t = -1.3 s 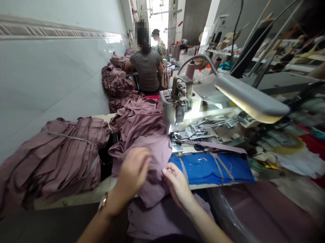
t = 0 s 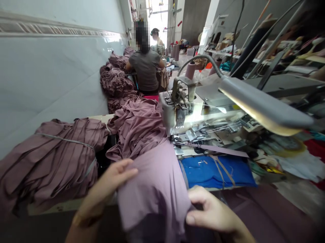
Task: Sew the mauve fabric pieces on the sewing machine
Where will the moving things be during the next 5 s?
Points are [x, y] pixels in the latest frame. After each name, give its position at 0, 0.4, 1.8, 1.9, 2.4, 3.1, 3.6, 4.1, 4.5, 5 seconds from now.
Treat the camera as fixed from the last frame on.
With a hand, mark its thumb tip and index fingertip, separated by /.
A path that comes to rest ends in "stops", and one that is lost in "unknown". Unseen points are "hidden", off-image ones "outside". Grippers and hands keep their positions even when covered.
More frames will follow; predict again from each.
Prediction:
mauve fabric piece: [155, 182] [157, 189] [166, 188] [167, 184] [169, 172] [159, 153] [159, 151] [165, 169] [162, 160] [149, 142]
left hand: [138, 167]/[136, 164] [161, 186]/[170, 208] [161, 175]/[167, 171] [166, 168]/[165, 171] [162, 142]/[157, 151] [160, 110]/[159, 115] [154, 167]/[149, 169] [158, 164]/[154, 167] [148, 141]/[147, 145] [164, 152]/[173, 144]
right hand: [183, 215]/[179, 218] outside [191, 237]/[183, 225] [189, 229]/[183, 219] [185, 199]/[188, 204] [178, 168]/[178, 170] [177, 177]/[175, 178] [184, 219]/[171, 205] [190, 183]/[185, 181] [179, 164]/[180, 153]

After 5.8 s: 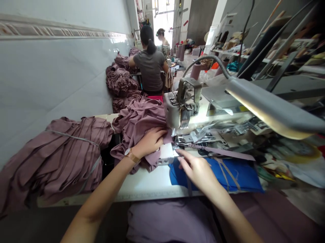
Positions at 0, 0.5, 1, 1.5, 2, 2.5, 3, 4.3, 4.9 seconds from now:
mauve fabric piece: [150, 135] [146, 129] [141, 141] stops
mauve fabric piece: [165, 219] [165, 219] [171, 229] [170, 205] [168, 189] [170, 189] [172, 189] [179, 188] [179, 200]
left hand: [163, 140]/[170, 135] [147, 141]/[154, 134] [171, 202]/[172, 207] [176, 178]/[178, 170] [166, 159]/[171, 149] [170, 156]/[174, 156] [172, 155]/[178, 153] [167, 198]/[179, 235] [164, 195]/[180, 197]
right hand: [181, 159]/[176, 152] [175, 202]/[169, 192] [183, 222]/[180, 225] [183, 195]/[185, 186] [176, 164]/[173, 160] [177, 177]/[184, 161] [178, 175]/[174, 177] [186, 177]/[180, 173] [194, 196]/[184, 188]

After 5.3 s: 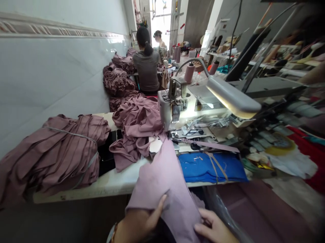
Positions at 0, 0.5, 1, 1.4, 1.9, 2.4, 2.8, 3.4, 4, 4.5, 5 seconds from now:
mauve fabric piece: [165, 188] [163, 173] [160, 162] [156, 152] [158, 164] [161, 158] [159, 153] [151, 133] [138, 148] [161, 172] [163, 171]
left hand: [161, 207]/[161, 195] [158, 153]/[159, 150] [155, 124]/[150, 133] [155, 119]/[148, 126] [149, 166]/[146, 171] [149, 149]/[148, 151] [146, 128]/[145, 129] [144, 101]/[144, 102] [118, 160]/[117, 158] [165, 156]/[177, 152] [162, 146]/[171, 144]
right hand: [196, 227]/[187, 224] [186, 199]/[182, 199] [178, 182]/[178, 185] [173, 162]/[173, 165] [178, 175]/[169, 169] [185, 182]/[180, 182] [185, 175]/[179, 174] [174, 155]/[170, 150] [166, 160]/[162, 159] [170, 181]/[163, 176] [177, 175]/[172, 172]

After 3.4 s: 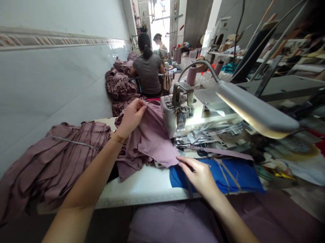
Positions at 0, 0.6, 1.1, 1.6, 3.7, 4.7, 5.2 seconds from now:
mauve fabric piece: [155, 140] [141, 158] [167, 183] [170, 182] [170, 180] [163, 160] [161, 156]
left hand: [146, 107]/[146, 108] [121, 172]/[120, 169] [170, 166]/[183, 160] [166, 153]/[177, 151] [166, 175]/[166, 174] [157, 125]/[159, 124] [159, 172]/[158, 175]
right hand: [181, 164]/[175, 158] [172, 171]/[167, 168] [177, 194]/[169, 187] [184, 187]/[179, 183] [197, 226]/[190, 213] [181, 175]/[181, 177] [175, 184]/[177, 188]

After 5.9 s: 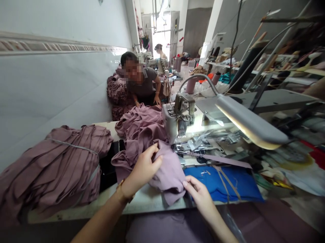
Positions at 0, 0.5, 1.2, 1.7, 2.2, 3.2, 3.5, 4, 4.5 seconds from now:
mauve fabric piece: [165, 169] [160, 156] [159, 156] [152, 148] [145, 141] [142, 151] stops
mauve fabric piece: [162, 228] [162, 228] [162, 228] [162, 228] [162, 228] [176, 233] [176, 237] [169, 236] [169, 220]
left hand: [161, 156]/[162, 156] [160, 156]/[167, 149] [174, 183]/[180, 181] [164, 168]/[175, 165] [159, 159]/[169, 151] [171, 235]/[175, 234] [178, 227]/[174, 228] [176, 226]/[178, 228] [170, 199]/[171, 206]
right hand: [182, 181]/[183, 187] [176, 178]/[178, 180] [184, 184]/[184, 184] [181, 169]/[174, 163] [184, 175]/[178, 169] [185, 226]/[182, 232] [183, 222]/[181, 228] [180, 231]/[178, 236] [178, 215]/[176, 215]

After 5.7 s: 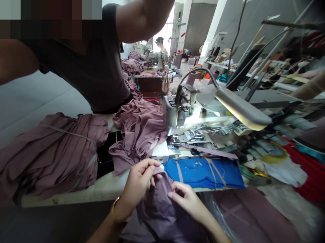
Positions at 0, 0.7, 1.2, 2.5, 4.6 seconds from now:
mauve fabric piece: [161, 206] [166, 190] [166, 189] [173, 188] [167, 183]
left hand: [155, 165]/[160, 165] [163, 154]/[168, 152] [166, 156]/[171, 155] [168, 154]/[176, 148] [157, 166]/[157, 169]
right hand: [168, 192]/[172, 198] [173, 179]/[173, 179] [173, 163]/[172, 157] [181, 193]/[174, 187] [187, 217]/[187, 220]

